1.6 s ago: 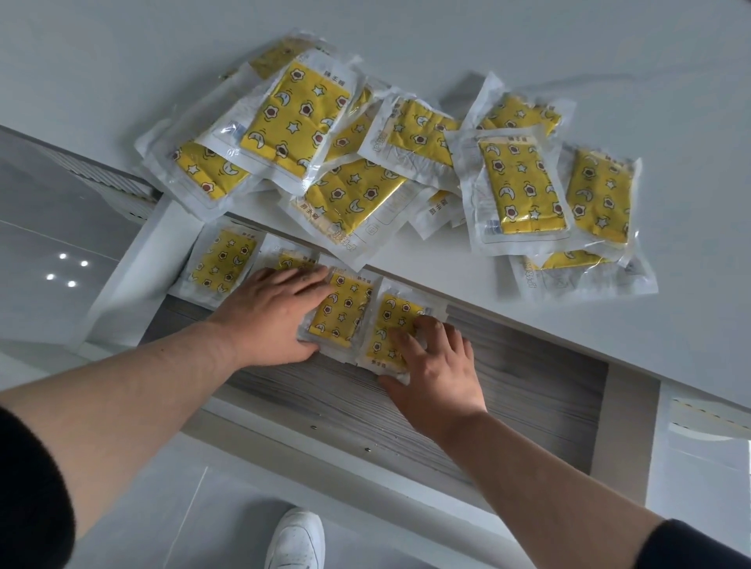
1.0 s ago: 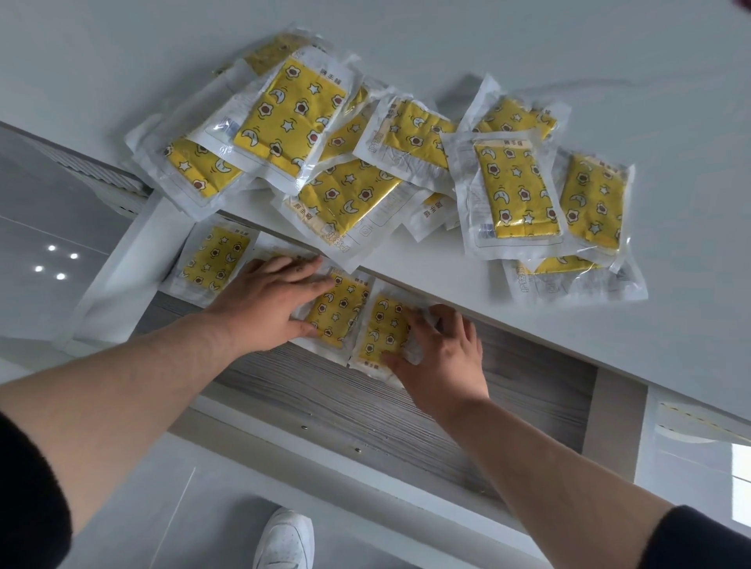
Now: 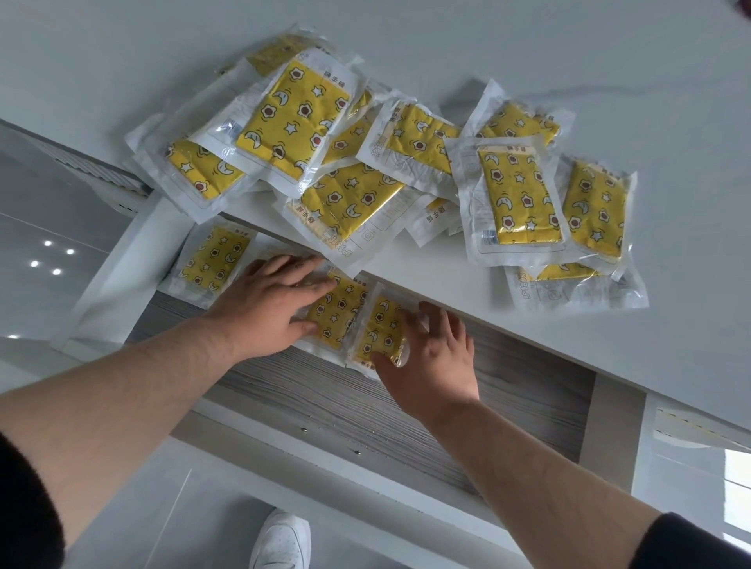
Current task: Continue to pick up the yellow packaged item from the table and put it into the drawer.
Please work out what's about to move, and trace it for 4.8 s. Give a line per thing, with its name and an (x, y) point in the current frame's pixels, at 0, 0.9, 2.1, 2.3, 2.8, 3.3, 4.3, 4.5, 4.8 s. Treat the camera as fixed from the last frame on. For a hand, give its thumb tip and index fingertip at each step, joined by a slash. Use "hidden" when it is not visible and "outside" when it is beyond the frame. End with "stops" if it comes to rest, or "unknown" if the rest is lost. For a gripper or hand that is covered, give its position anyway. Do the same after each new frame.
left hand: (319, 326)/(334, 274) (321, 302)/(333, 278) unknown
right hand: (372, 351)/(399, 309) (434, 348)/(421, 343) unknown

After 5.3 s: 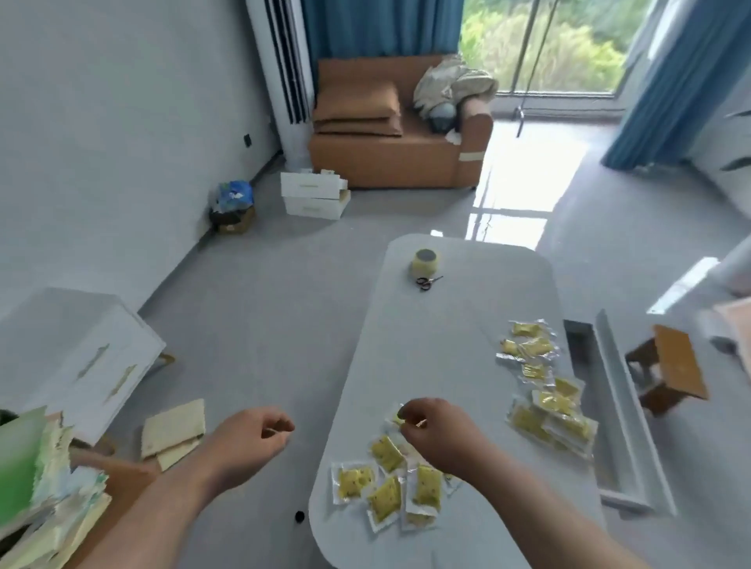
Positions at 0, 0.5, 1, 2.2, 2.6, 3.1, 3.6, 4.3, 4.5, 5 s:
stack of yellow patterned packets: (354, 481) (354, 481) (340, 474) (357, 484) (355, 491) (353, 498) (355, 437) (370, 396) (442, 436) outside
stack of yellow patterned packets: (426, 487) (426, 487) (431, 487) (424, 504) (426, 521) (425, 521) (432, 465) (525, 482) outside hidden
left hand: (290, 435)/(297, 431) (360, 430)/(366, 432) (384, 479)/(381, 473) (359, 477)/(358, 466) (353, 485)/(348, 475) (355, 490)/(355, 488) (363, 432)/(368, 428) (358, 419)/(383, 393) (440, 462)/(456, 445) outside
right hand: (403, 424)/(394, 415) (427, 451)/(425, 451) (423, 479)/(436, 476) (412, 502)/(423, 498) (409, 511)/(417, 504) (414, 509)/(416, 501) (419, 459)/(418, 447) (508, 496)/(498, 471) outside unknown

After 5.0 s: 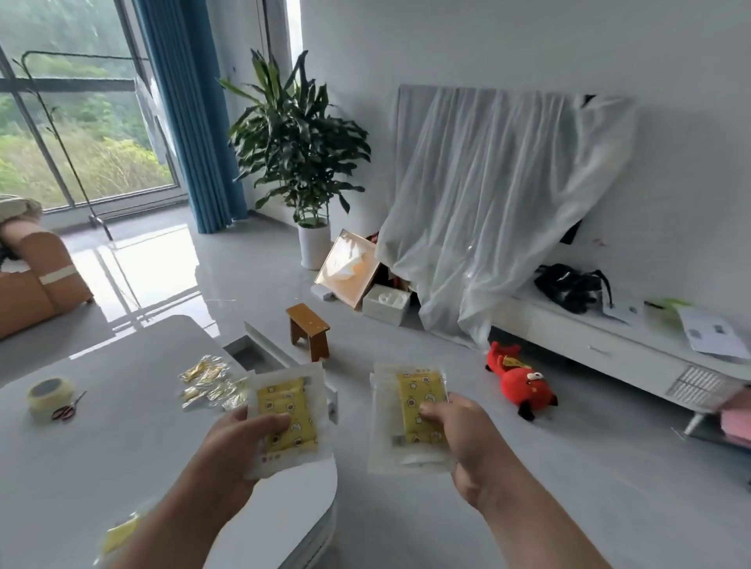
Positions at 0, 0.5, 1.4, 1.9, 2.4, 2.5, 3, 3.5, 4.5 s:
stack of yellow patterned packets: (287, 419) (389, 327) (410, 234) (363, 222) (318, 209) (311, 210) (298, 216) (272, 261) (241, 310)
stack of yellow patterned packets: (420, 409) (475, 316) (454, 219) (394, 203) (338, 190) (327, 191) (288, 199) (247, 238) (217, 300)
left hand: (290, 427)/(293, 406) (392, 328)/(387, 321) (415, 234)/(408, 233) (366, 220)/(361, 221) (321, 207)/(315, 208) (313, 207)/(307, 209) (301, 211)/(291, 218) (274, 260)/(266, 261) (240, 306)/(237, 315)
right hand: (421, 412)/(408, 407) (473, 319)/(466, 314) (456, 219)/(450, 216) (397, 204)/(392, 200) (341, 191)/(335, 188) (331, 192)/(324, 190) (291, 199)/(286, 198) (252, 237)/(246, 238) (221, 297)/(218, 301)

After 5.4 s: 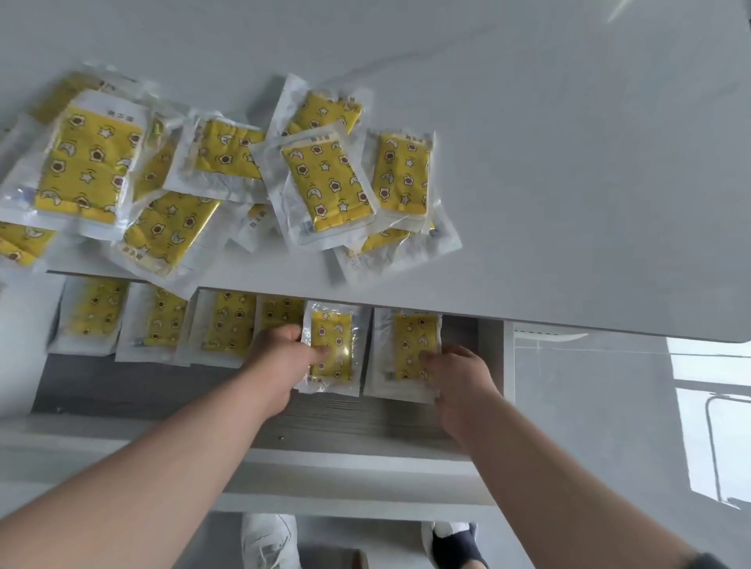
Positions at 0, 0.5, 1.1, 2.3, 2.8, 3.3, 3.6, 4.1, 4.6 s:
stack of yellow patterned packets: (332, 346) (345, 334) stops
left hand: (333, 350)/(324, 333) (330, 332)/(313, 306) (327, 397)/(329, 315) (332, 370)/(342, 326) (333, 351)/(333, 314) (306, 328)/(311, 301) (336, 371)/(352, 315) (334, 373)/(347, 328) (340, 357)/(347, 327)
right hand: (420, 359)/(420, 347) (431, 349)/(427, 355) (393, 380)/(411, 314) (402, 355)/(401, 321) (422, 342)/(425, 314) (429, 350)/(423, 321) (401, 371)/(400, 322) (406, 360)/(402, 325) (412, 361)/(410, 323)

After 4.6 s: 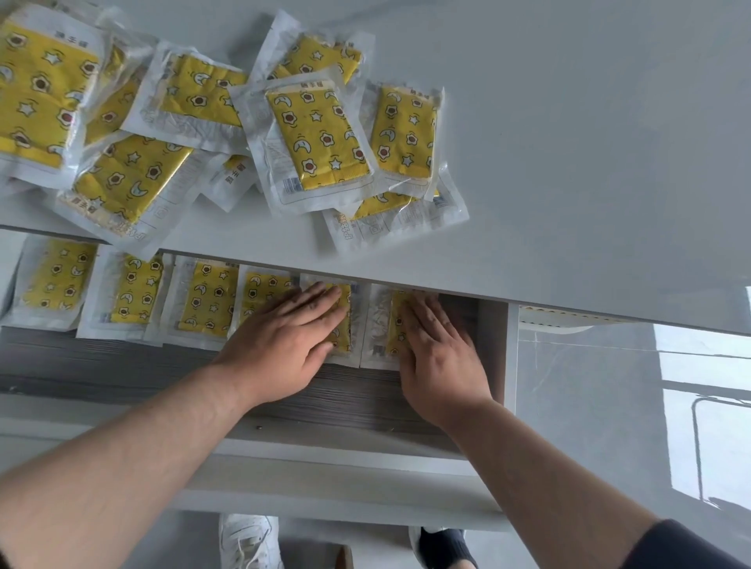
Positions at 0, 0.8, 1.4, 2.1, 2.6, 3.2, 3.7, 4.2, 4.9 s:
stack of yellow patterned packets: (401, 325) (272, 303) (272, 303) hidden hidden hidden hidden hidden hidden
left hand: (328, 340)/(337, 309) (90, 322)/(141, 261) unknown
right hand: (406, 347)/(405, 307) (381, 305)/(355, 283) unknown

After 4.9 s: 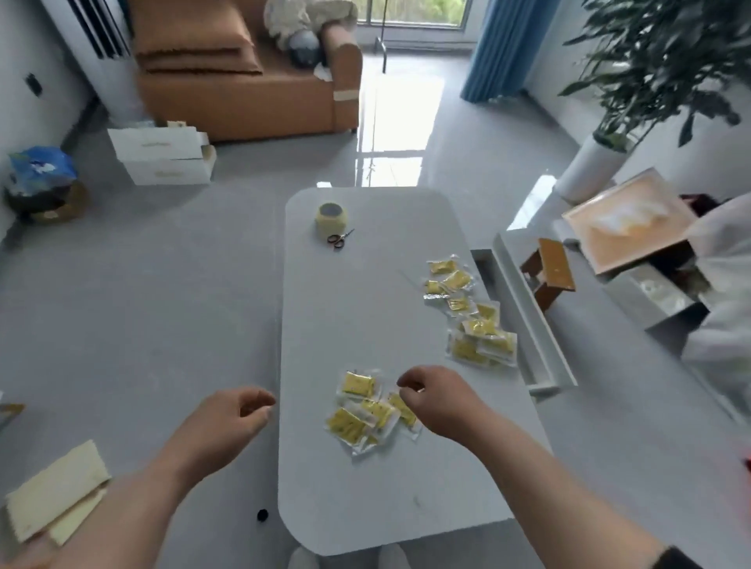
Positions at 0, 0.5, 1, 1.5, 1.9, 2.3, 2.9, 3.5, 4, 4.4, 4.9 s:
stack of yellow patterned packets: (346, 425) (346, 425) (351, 422) (345, 417) (342, 423) (335, 423) (368, 372) (372, 376) (355, 367) (338, 355) (323, 356)
stack of yellow patterned packets: (377, 412) (377, 412) (374, 408) (372, 407) (395, 412) (399, 410) (397, 407) (404, 403) (411, 391) (411, 356) (448, 380)
left hand: (273, 412)/(280, 404) (332, 405)/(336, 404) (349, 419)/(345, 430) (357, 414)/(333, 424) (353, 425)/(325, 426) (343, 425)/(336, 420) (365, 376)/(362, 368) (362, 378)/(363, 371) (359, 369)/(363, 363) (337, 357)/(342, 349) (323, 355)/(332, 348)
right hand: (404, 386)/(395, 386) (395, 396)/(390, 393) (374, 408)/(385, 402) (368, 412)/(380, 402) (399, 412)/(403, 416) (400, 406)/(401, 388) (398, 408)/(403, 391) (403, 405)/(412, 399) (410, 389)/(410, 385) (410, 353)/(409, 346) (447, 372)/(445, 361)

